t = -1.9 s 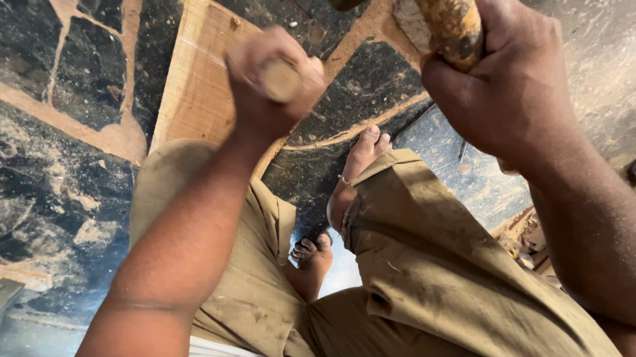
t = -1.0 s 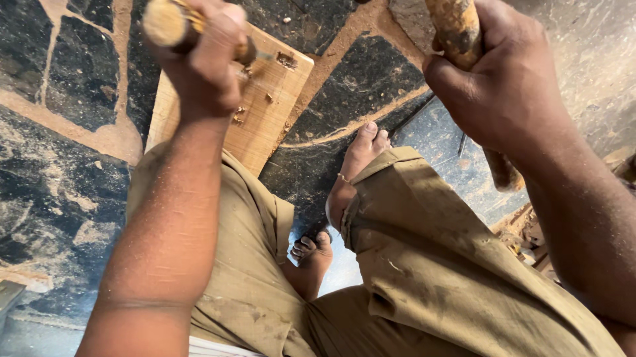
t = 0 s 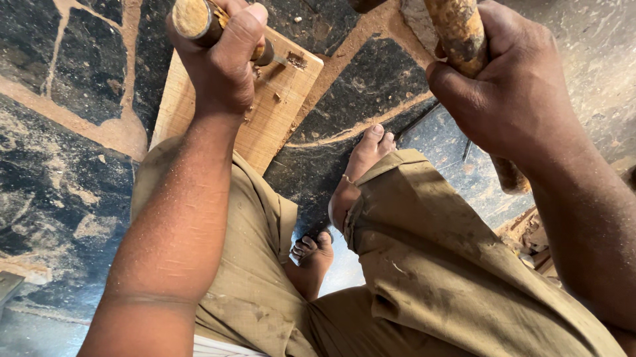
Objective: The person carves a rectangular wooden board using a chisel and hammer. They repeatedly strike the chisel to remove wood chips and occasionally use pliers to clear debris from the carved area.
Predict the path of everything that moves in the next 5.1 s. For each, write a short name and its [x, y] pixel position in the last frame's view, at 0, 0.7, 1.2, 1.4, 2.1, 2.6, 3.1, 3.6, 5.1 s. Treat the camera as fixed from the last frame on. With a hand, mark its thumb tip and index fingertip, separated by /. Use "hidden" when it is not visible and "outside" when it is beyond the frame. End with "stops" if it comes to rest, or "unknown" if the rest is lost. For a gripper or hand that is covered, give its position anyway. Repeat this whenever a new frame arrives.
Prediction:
wooden-handled chisel: [229, 38] [250, 64] [249, 76] [255, 77] [267, 68] [270, 72] [272, 77] [276, 79] hidden
ball-peen hammer: [471, 65] [473, 62] [477, 67] [479, 69] [456, 62] [401, 106] [393, 63] [397, 103] [363, 94]
left hand: [256, 12]/[246, 39] [272, 64]/[264, 65] [264, 74]/[263, 72] [265, 82]/[267, 83] [283, 74]/[283, 73] [307, 81]/[290, 51] [309, 90]/[289, 57] [303, 82]/[290, 67] [304, 90]/[281, 65]
right hand: [442, 67]/[455, 57] [441, 63]/[452, 30] [444, 64]/[455, 41] [445, 68]/[448, 36] [426, 66]/[437, 38] [377, 99]/[388, 77] [354, 55]/[383, 47] [354, 104]/[375, 88] [363, 79]/[371, 71]

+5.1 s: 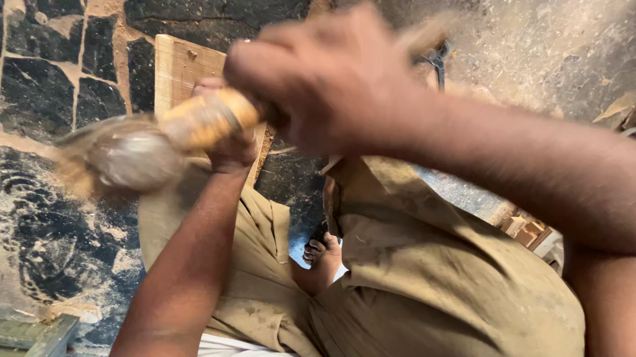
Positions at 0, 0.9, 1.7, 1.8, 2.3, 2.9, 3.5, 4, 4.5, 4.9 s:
wooden-handled chisel: hidden [222, 114] [214, 112] [230, 120] [225, 118] [238, 119] [241, 124] [238, 128] [245, 129] [226, 120]
ball-peen hammer: [263, 101] [322, 71] [337, 69] [335, 69] [312, 94] [306, 137] [313, 212] [326, 149] [320, 187] [345, 155]
left hand: [252, 110]/[231, 94] [244, 105]/[235, 103] [231, 113]/[223, 113] [243, 115]/[239, 118] [259, 123]/[241, 108] [262, 120]/[248, 118] [260, 118]/[252, 122] [260, 121]/[251, 125] [263, 127]/[255, 131] [240, 114]/[227, 118]
right hand: [259, 89]/[262, 81] [297, 77]/[310, 68] [326, 85]/[332, 58] [324, 83]/[328, 59] [263, 102]/[282, 89] [257, 146]/[277, 132] [300, 206]/[291, 201] [303, 162]/[309, 147] [315, 179]/[295, 169] [326, 181]/[328, 161]

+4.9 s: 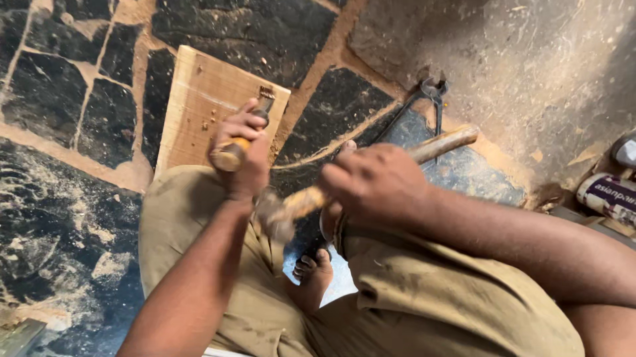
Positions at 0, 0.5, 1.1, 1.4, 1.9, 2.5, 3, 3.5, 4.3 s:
wooden-handled chisel: [244, 134] [223, 132] [240, 127] [237, 127] [239, 126] [240, 133] hidden hidden [233, 120]
ball-peen hammer: [358, 180] [408, 141] [403, 145] [401, 145] [400, 145] [395, 142] [361, 103] [384, 136] [407, 116]
left hand: [257, 130]/[246, 132] [235, 134]/[221, 135] [256, 124]/[246, 123] [254, 125]/[245, 124] [254, 122]/[243, 123] [258, 127]/[251, 128] [276, 104]/[249, 80] [292, 106]/[274, 94] [252, 125]/[237, 118]
right hand: [337, 202]/[342, 184] [399, 148]/[404, 137] [393, 154]/[400, 148] [392, 154]/[398, 146] [391, 157]/[397, 145] [385, 155]/[389, 140] [345, 97]/[356, 94] [346, 121]/[355, 104] [392, 122]/[399, 101]

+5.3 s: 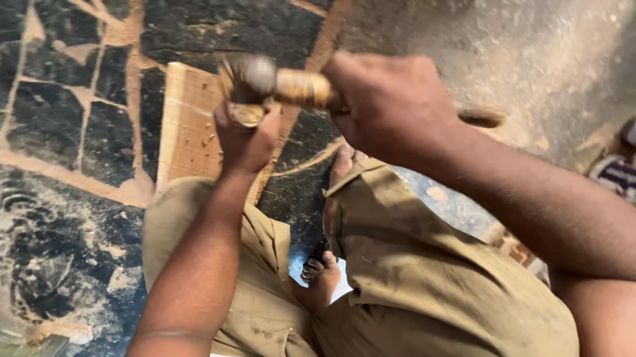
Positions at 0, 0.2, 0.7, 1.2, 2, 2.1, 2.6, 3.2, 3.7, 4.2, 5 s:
wooden-handled chisel: [248, 113] [246, 109] [195, 112] [220, 121] [214, 130] [215, 131] [229, 139] [196, 119] [224, 122] [224, 122] [238, 121]
ball-peen hammer: [343, 94] [388, 102] [392, 91] [382, 104] [380, 106] [378, 107] [373, 104] [380, 103] [392, 105] [393, 108] [321, 106]
left hand: [274, 108]/[264, 97] [272, 104]/[259, 105] [218, 111]/[209, 110] [237, 120]/[229, 121] [231, 134]/[224, 132] [231, 135]/[224, 133] [244, 138]/[236, 139] [221, 105]/[202, 100] [239, 122]/[234, 124] [239, 125]/[233, 130] [262, 112]/[263, 114]
right hand: [335, 100]/[341, 84] [326, 104]/[333, 95] [383, 97]/[393, 93] [369, 115]/[374, 97] [368, 119]/[375, 103] [367, 119]/[375, 103] [363, 117]/[370, 102] [370, 116]/[374, 98] [379, 118]/[385, 97] [379, 118]/[384, 98] [325, 114]/[329, 92]

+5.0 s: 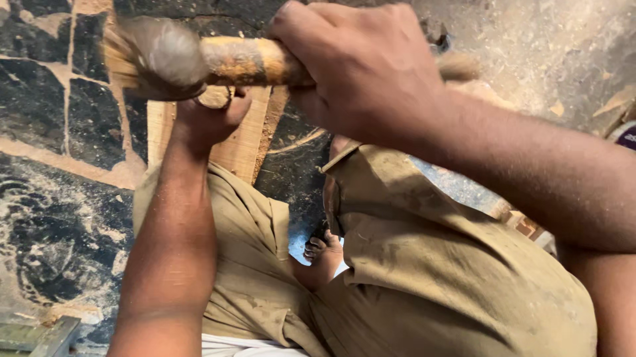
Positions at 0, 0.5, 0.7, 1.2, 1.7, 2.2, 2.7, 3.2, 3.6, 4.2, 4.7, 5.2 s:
wooden-handled chisel: [221, 92] [216, 92] [215, 92] [222, 37] [209, 71] [232, 87] [225, 80] [218, 73] [221, 53] [211, 73] [219, 83] hidden
ball-peen hammer: [293, 62] [310, 86] [290, 67] [359, 30] [391, 33] [359, 49] [309, 69] [329, 48] [360, 33] [377, 39] [370, 48] [326, 80]
left hand: [246, 81]/[246, 82] [247, 98]/[242, 82] [243, 91]/[240, 76] [236, 37]/[236, 25] [225, 78]/[222, 77] [257, 83]/[245, 88] [250, 81]/[242, 73] [245, 80]/[239, 77] [243, 61]/[237, 57] [229, 73]/[222, 77] [243, 88]/[234, 86] [274, 102]/[257, 84]
right hand: [301, 72]/[299, 44] [293, 95]/[290, 67] [290, 81]/[289, 48] [350, 32]/outside [376, 36]/[378, 13] [342, 57]/[343, 32] [291, 63]/[301, 45] [316, 61]/[327, 25] [353, 45]/[345, 6] [367, 44]/[354, 11] [355, 57]/[353, 27] [295, 83]/[317, 69]

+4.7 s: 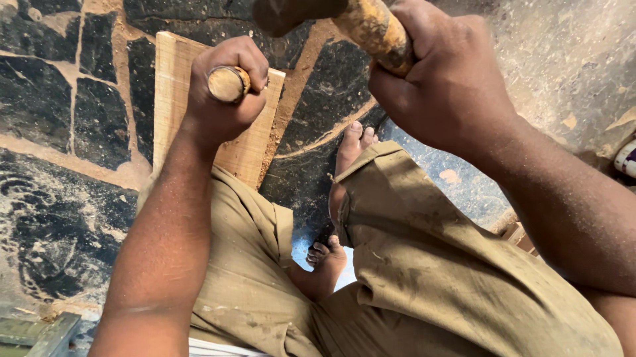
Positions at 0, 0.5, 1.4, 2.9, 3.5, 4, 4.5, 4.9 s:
wooden-handled chisel: [237, 82] hidden hidden [256, 68] [237, 44] [213, 36] [194, 97] [197, 107]
ball-peen hammer: [399, 58] [350, 87] [345, 101] [417, 40] [353, 34] [413, 37] [408, 35] [419, 34]
left hand: [261, 88]/[253, 86] [291, 104]/[275, 83] [281, 91]/[269, 81] [273, 72]/[267, 67] [260, 49]/[267, 38] [241, 48]/[229, 46] [257, 71]/[217, 62] [258, 82]/[212, 67]
right hand: [382, 66]/[383, 35] [317, 88]/[341, 75] [320, 95]/[333, 89] [394, 42]/[398, 20] [363, 61]/[365, 29] [401, 46]/[405, 21] [407, 50]/[411, 32] [411, 37]/[411, 11]

